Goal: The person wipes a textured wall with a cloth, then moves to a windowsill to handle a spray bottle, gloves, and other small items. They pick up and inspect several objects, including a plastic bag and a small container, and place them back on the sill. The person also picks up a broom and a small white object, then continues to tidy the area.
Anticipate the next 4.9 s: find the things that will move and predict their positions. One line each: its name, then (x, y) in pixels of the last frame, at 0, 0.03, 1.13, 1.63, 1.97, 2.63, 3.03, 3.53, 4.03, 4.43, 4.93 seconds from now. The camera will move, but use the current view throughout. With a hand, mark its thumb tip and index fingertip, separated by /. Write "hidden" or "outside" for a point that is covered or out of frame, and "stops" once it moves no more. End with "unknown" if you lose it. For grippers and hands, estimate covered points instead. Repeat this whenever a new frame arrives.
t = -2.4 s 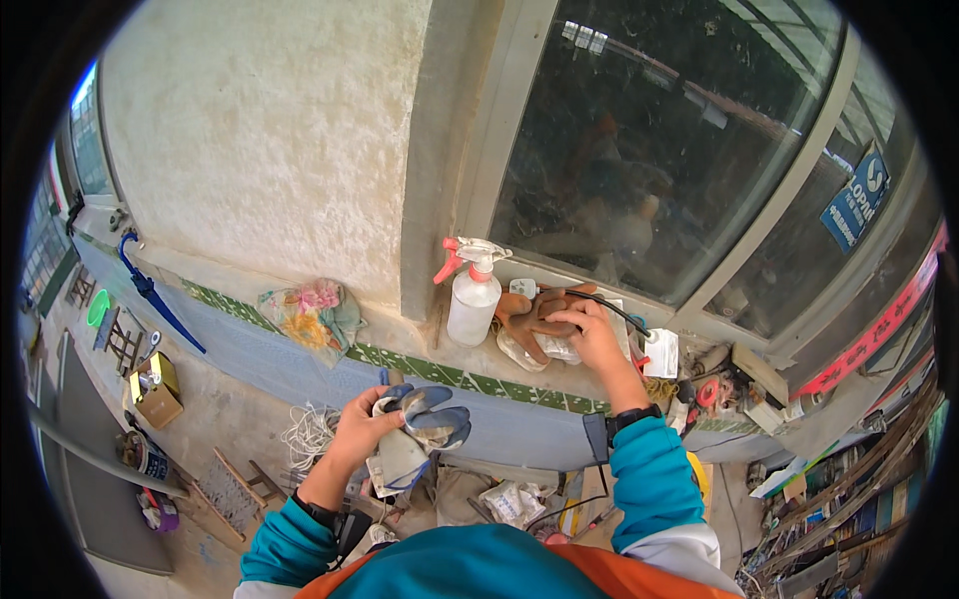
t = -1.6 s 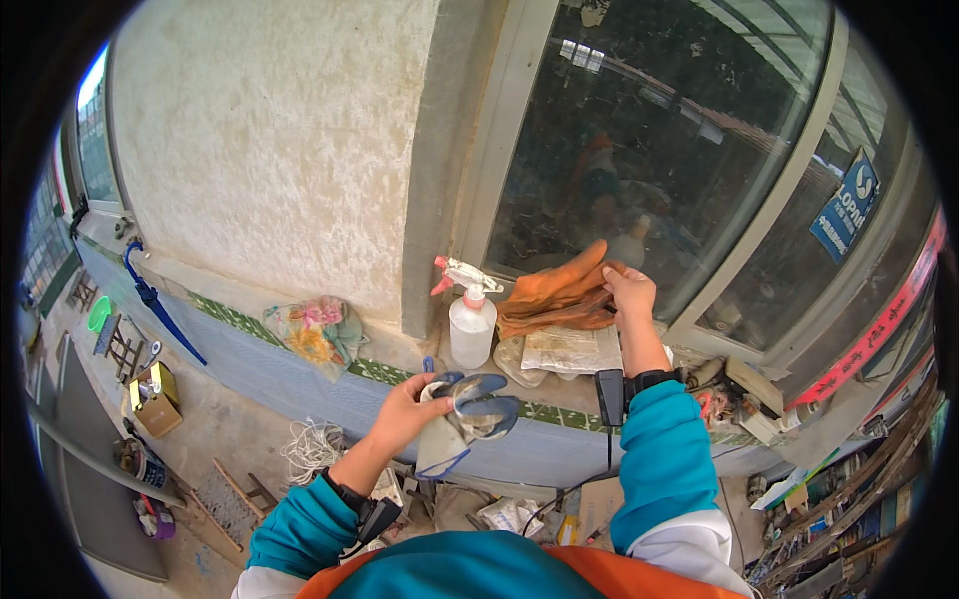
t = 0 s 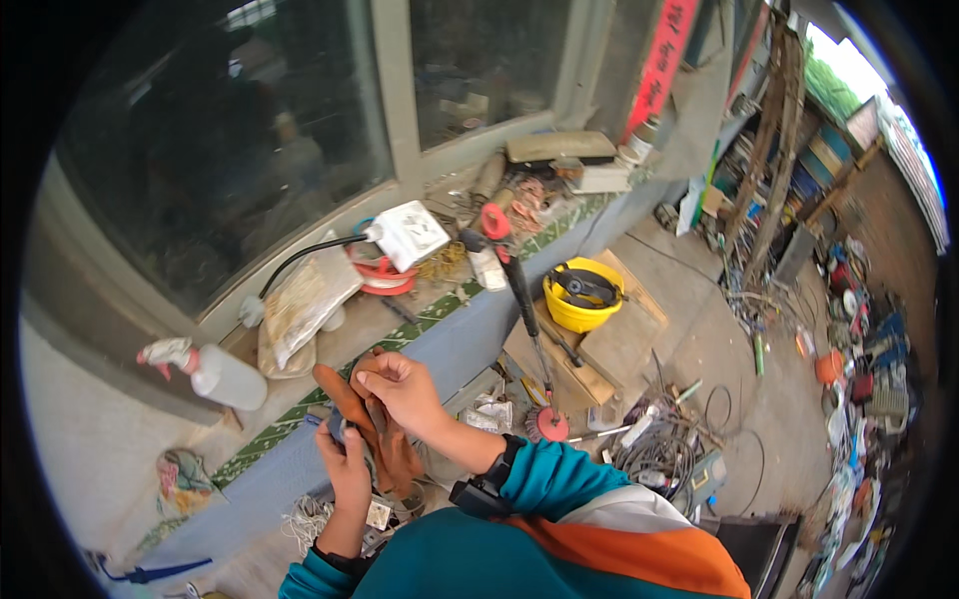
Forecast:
grey and blue work gloves: (336, 430) (344, 427) (623, 348) (593, 360) (601, 355) stops
orange rubber gloves: (375, 427) (384, 425) (653, 350) (625, 343) (634, 312) (648, 287) stops
dusty beige and black case: (560, 147) (560, 147) (560, 147) (560, 147) (560, 147) (560, 147) (555, 151) (552, 139) (553, 149) (557, 150) (570, 165)
left hand: (353, 431)/(336, 417) (366, 432)/(344, 415) (632, 356)/(621, 335) (557, 384)/(546, 366) (449, 455)/(437, 448) (396, 471)/(383, 466) (385, 487)/(370, 484) (389, 482)/(375, 479) (405, 456)/(393, 448) (466, 372)/(459, 355) (511, 308)/(509, 275)
right hand: (357, 370)/(359, 372) (363, 370)/(364, 371) (646, 475)/(648, 474) (612, 386)/(628, 366) (617, 326)/(626, 311) (625, 199)/(627, 209) (590, 146)/(595, 158) (594, 132)/(597, 143) (599, 150)/(607, 148) (593, 169)/(598, 166) (522, 240)/(530, 215)

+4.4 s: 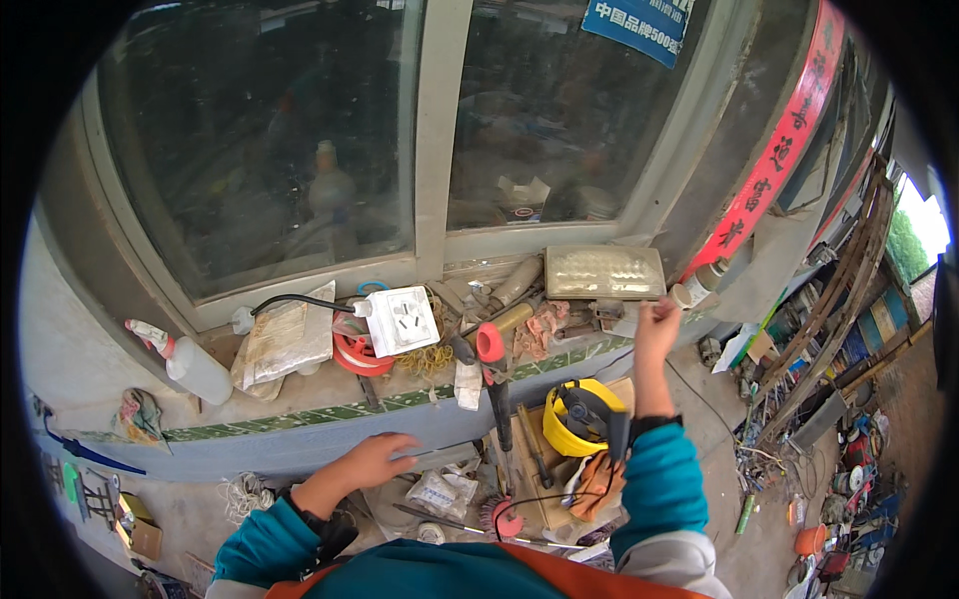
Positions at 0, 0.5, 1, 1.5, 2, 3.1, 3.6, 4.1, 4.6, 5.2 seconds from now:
dusty beige and black case: (604, 273) (608, 298) (615, 343) (608, 376) (624, 401) stops
crumpled pink rag: (539, 329) (539, 329) (539, 329) (539, 329) (539, 329) (546, 331) (580, 387) outside outside hidden
long brush with red-tipped black handle: (499, 410) (499, 410) (499, 410) (499, 410) (499, 410) (490, 415) (490, 415) (479, 409) (472, 361) (486, 434)
curled silver sheet with jagged edge: (468, 383) (468, 383) (468, 383) (468, 383) (468, 383) (455, 327) (462, 318) (458, 296) (462, 308) (467, 324)
left hand: (415, 463)/(418, 443) (482, 426)/(495, 392) (484, 419)/(488, 378) (463, 438)/(473, 390) (460, 440)/(464, 392) (469, 400)/(454, 337) (472, 372)/(456, 317) (452, 322)/(434, 273) (466, 276)/(451, 232) (471, 378)/(453, 323)
right hand: (636, 303)/(643, 301) (524, 360)/(544, 337) (606, 373)/(639, 340) (587, 397)/(617, 384) (582, 416)/(584, 417) (549, 348)/(552, 344) (579, 398)/(582, 393) outside outside (541, 523)/(553, 517)

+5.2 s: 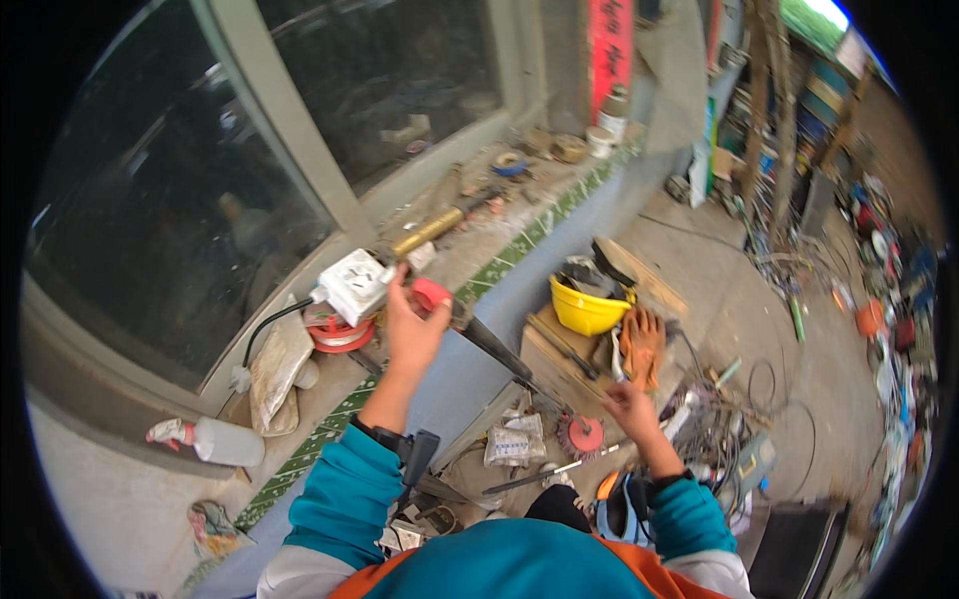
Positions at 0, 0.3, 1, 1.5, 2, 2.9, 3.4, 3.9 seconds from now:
long brush with red-tipped black handle: (491, 346) (487, 336) (522, 278) stops
curled silver sheet with jagged edge: (415, 259) (416, 264) (411, 273) (433, 319) (417, 364) (394, 375) (413, 378) (420, 388)
left hand: (446, 302)/(404, 266) (439, 303)/(409, 274) (417, 300)/(400, 286) (442, 343)/(416, 319) (413, 409)/(402, 389) (374, 410)/(372, 399) (382, 418)/(383, 409) (400, 430)/(392, 425)
right hand: (601, 408)/(609, 397) (489, 354)/(494, 332) (517, 303)/(528, 282) (491, 323)/(479, 281) (448, 370)/(424, 342) (433, 380)/(406, 350) (444, 380)/(411, 363) (438, 376)/(411, 360)

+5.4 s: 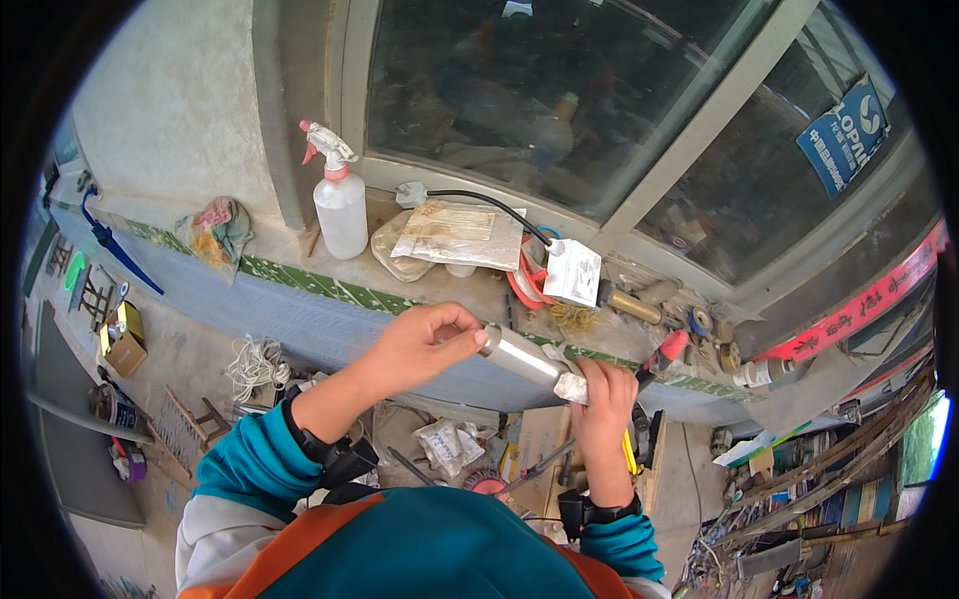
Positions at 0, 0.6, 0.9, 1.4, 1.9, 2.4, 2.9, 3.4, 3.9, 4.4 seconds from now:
curled silver sheet with jagged edge: (569, 385) (563, 380) (553, 377) (468, 350) (277, 396) (171, 484) (180, 431) (189, 424) stops
rolled silver sheet tube: (520, 356) (528, 377) (523, 377) (374, 338) (157, 524) (201, 567) stops
left hand: (479, 349)/(479, 341) (498, 398)/(504, 346) (501, 409)/(508, 355) (299, 363)/(297, 356) (148, 562)/(146, 563) (198, 528)/(183, 524) (179, 481)/(187, 473) (184, 479)/(196, 465) (184, 484)/(194, 473) (182, 480)/(189, 463)
right hand: (579, 386)/(582, 359) (570, 388)/(573, 352) (547, 386)/(550, 353) (458, 377)/(465, 333) (269, 405)/(270, 392) (168, 482)/(181, 478) (194, 425)/(194, 416) (208, 415)/(208, 412) (208, 413)/(208, 413) (205, 399)/(207, 408)

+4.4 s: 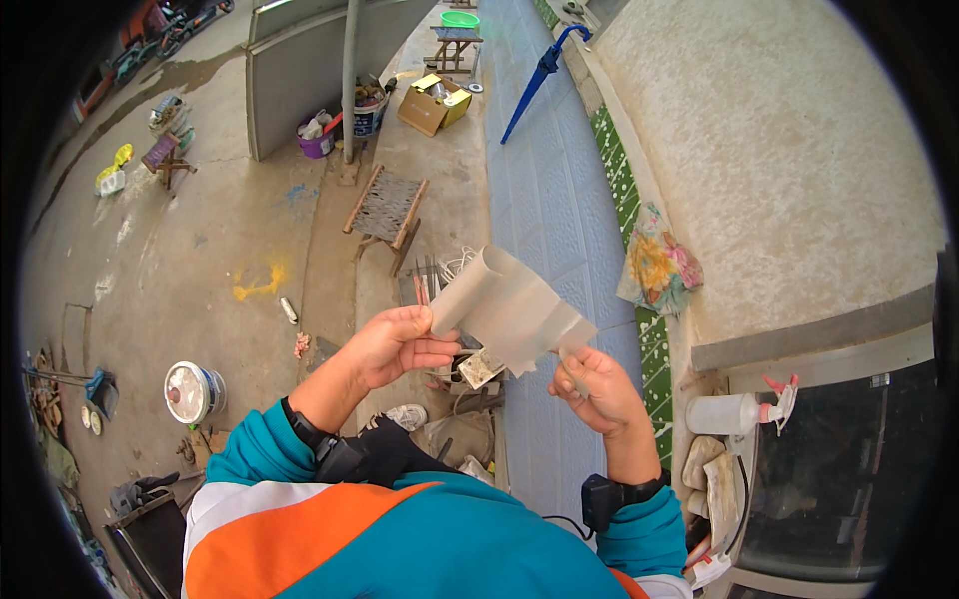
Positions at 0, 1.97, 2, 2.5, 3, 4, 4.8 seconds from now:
white plastic mailer bag with label: (724, 499) (759, 520) (754, 526) (704, 545) (690, 547) (668, 575) (660, 567)
left hand: (428, 312)/(447, 313) (749, 483)/(756, 489) (742, 491)/(749, 498) (688, 520)/(699, 538) (692, 534)/(695, 525) (678, 564)/(692, 562) (680, 547)/(688, 539)
right hand: (566, 356)/(546, 350) (623, 597)/(619, 589) (630, 596)/(625, 586) (667, 576)/(673, 563) (656, 576)/(662, 567) (697, 571)/(709, 572) (696, 563)/(705, 569)

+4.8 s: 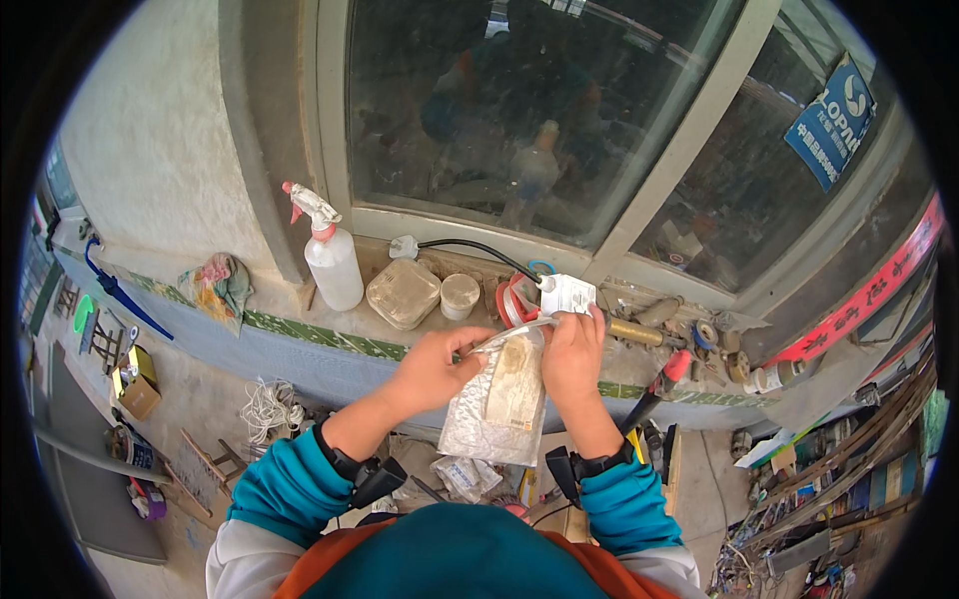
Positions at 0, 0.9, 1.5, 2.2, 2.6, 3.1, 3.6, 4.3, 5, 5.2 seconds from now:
white plastic mailer bag with label: (499, 395) (451, 395) (409, 360) (436, 357) (425, 373) (436, 400) (444, 403) (455, 409) (434, 430) (426, 416)
left hand: (482, 363)/(487, 342) (428, 360)/(439, 344) (429, 382)/(443, 342) (405, 406)/(408, 397) (392, 423)/(401, 411) (407, 449)/(418, 439) (412, 451)/(425, 439) (402, 433)/(411, 416) (410, 419)/(404, 402) (416, 408)/(413, 396)
right hand: (543, 326)/(557, 316) (515, 340)/(518, 329) (472, 342)/(483, 336) (485, 345)/(499, 335) (482, 355)/(499, 346) (477, 385)/(490, 374) (480, 388)/(493, 378) (481, 398)/(496, 388) (471, 420)/(479, 408) (465, 428)/(475, 414)

